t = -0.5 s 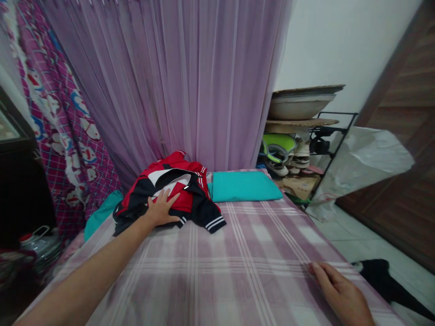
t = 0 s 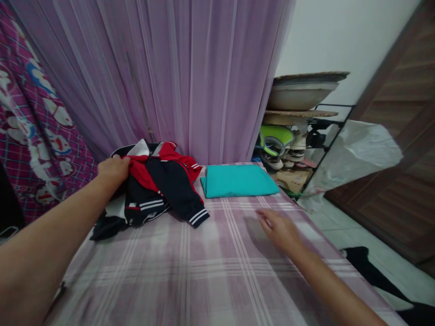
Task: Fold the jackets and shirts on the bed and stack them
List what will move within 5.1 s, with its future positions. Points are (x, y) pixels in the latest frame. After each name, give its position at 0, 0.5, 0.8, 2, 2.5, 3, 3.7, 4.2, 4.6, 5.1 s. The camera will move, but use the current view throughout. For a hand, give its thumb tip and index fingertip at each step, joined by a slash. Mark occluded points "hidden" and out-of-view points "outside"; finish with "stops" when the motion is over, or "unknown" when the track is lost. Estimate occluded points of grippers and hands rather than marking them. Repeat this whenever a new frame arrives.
red, navy and white jacket: (158, 179) (156, 185) (154, 183) (117, 176) stops
teal shirt: (239, 181) (240, 181) (241, 182) (295, 288) (287, 295) (264, 214) (171, 192) (175, 190) stops
left hand: (131, 166)/(130, 163) (171, 209)/(180, 203) (165, 199)/(170, 194) (160, 261)/(162, 249) (159, 260)/(162, 249) (159, 259)/(164, 249) (110, 255)/(110, 243) (117, 251)/(114, 240) (121, 247)/(120, 237) (110, 224)/(115, 224)
right hand: (260, 217)/(254, 212) (229, 192)/(225, 189) (239, 190)/(236, 188) (253, 215)/(261, 217) (258, 233)/(254, 222) (231, 125)/(247, 132) (157, 248)/(160, 245) (249, 278)/(246, 277) (263, 286)/(256, 284) (262, 287)/(255, 286)

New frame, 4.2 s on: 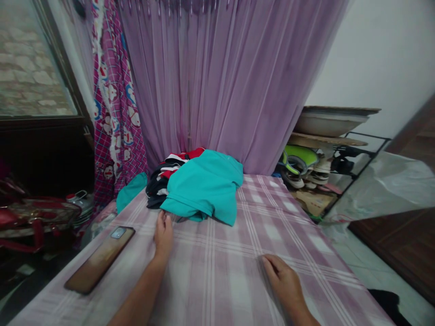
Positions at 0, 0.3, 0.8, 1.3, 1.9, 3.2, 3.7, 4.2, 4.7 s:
teal shirt: (205, 186) (205, 186) (205, 186) (234, 204) (268, 225) (269, 183) (230, 194) (208, 240) (221, 247)
left hand: (167, 217)/(162, 210) (169, 215)/(166, 209) (168, 196)/(168, 198) unknown
right hand: (263, 259)/(259, 261) (274, 265)/(267, 266) (273, 265)/(266, 267) (315, 265)/(307, 255) (325, 250)/(323, 245) outside (379, 114)/(394, 97) (306, 254)/(319, 271) (351, 262)/(344, 261)

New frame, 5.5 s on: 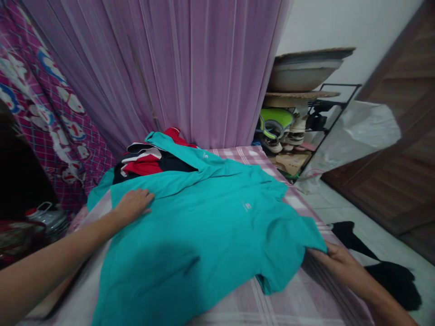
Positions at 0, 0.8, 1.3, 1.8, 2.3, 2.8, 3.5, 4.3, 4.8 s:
teal shirt: (200, 226) (195, 218) (193, 215) (193, 212) (202, 203) (203, 204) (199, 209) (199, 208) (199, 204)
right hand: (304, 249)/(294, 245) (300, 212)/(302, 205) (256, 174)/(266, 167) (240, 171)/(240, 166) (264, 176)/(266, 166) (312, 222)/(306, 230) (283, 210)/(270, 194) (332, 227)/(321, 227) (266, 215)/(271, 197)

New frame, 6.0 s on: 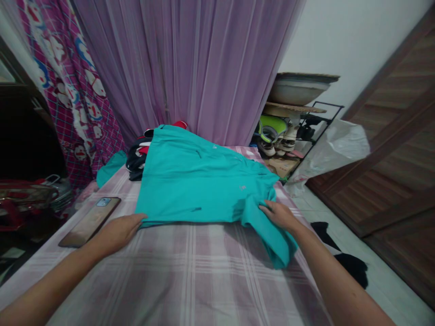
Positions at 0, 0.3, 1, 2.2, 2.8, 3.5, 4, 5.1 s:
teal shirt: (203, 185) (204, 192) (200, 183) (200, 180) (203, 183) (203, 195) (209, 194) (210, 199)
right hand: (258, 208)/(257, 210) (268, 211)/(266, 215) (267, 218)/(274, 224) (268, 200)/(271, 199) (272, 200)/(276, 199) (244, 209)/(242, 200) (249, 211)/(247, 203) (258, 208)/(252, 207)

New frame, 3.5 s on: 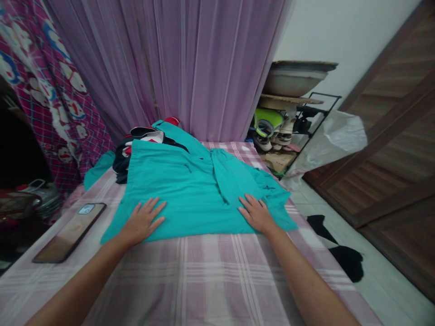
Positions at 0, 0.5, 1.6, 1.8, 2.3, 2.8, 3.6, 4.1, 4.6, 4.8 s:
teal shirt: (196, 195) (202, 194) (203, 199) (202, 197) (204, 197) (200, 193) (203, 193) (201, 192) (195, 195) (196, 195)
left hand: (164, 218)/(166, 204) (154, 214)/(155, 201) (207, 170)/(207, 168) (214, 164)/(215, 165) (219, 157)/(221, 161) unknown
right hand: (239, 208)/(237, 198) (244, 209)/(242, 201) (253, 206)/(248, 205) (253, 206)/(248, 205) (256, 208)/(252, 205) (264, 209)/(260, 199) (281, 222)/(271, 220) (214, 203)/(211, 193) (242, 211)/(239, 200) (250, 211)/(245, 202)

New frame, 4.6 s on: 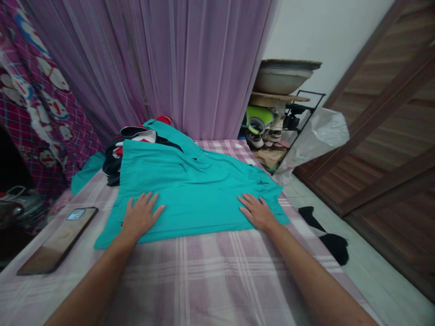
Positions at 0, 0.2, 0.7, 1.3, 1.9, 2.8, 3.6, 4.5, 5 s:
teal shirt: (192, 195) (193, 194) (195, 192) (199, 210) (193, 211) (197, 204) (198, 208) (198, 203) (197, 204)
left hand: (162, 206)/(158, 195) (157, 206)/(157, 198) (126, 239)/(144, 228) (117, 255)/(131, 245) (155, 163)/(156, 156) (166, 173)/(164, 164) (164, 176)/(155, 163) (166, 219)/(165, 204) (166, 217)/(165, 204)
right hand: (238, 208)/(235, 198) (246, 207)/(241, 199) (268, 220)/(255, 214) (277, 242)/(262, 238) (238, 162)/(238, 159) (217, 166)/(216, 161) (233, 180)/(235, 175) (216, 209)/(214, 199) (235, 207)/(231, 202)

